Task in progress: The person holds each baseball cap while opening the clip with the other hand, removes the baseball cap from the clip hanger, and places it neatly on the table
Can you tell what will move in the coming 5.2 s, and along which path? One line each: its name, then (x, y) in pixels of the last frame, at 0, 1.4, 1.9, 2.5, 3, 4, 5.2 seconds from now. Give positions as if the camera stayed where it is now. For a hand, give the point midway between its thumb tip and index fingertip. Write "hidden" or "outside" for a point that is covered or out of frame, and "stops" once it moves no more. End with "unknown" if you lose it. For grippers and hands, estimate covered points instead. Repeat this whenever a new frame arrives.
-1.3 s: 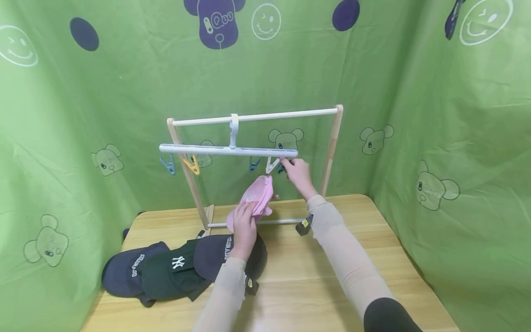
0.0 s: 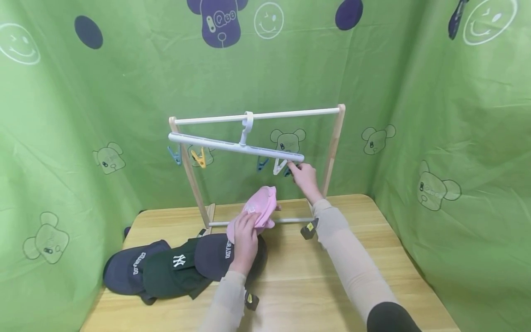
pink baseball cap: (256, 209) (260, 220) (261, 225) (262, 229) (264, 233) (266, 240) (268, 244)
left hand: (271, 218) (276, 230) (279, 234) (282, 240) (284, 243) (290, 253) (292, 259)

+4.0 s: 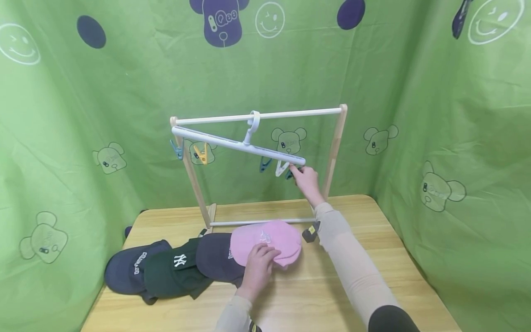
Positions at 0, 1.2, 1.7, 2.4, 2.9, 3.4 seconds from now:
pale blue clip hanger: (245, 148) (245, 148) (247, 148) (251, 149) (253, 148) (256, 146)
left hand: (290, 254) (292, 260) (295, 263) (291, 260) (287, 258) (278, 254)
right hand: (304, 170) (305, 171) (307, 169) (312, 164) (316, 161) (320, 157)

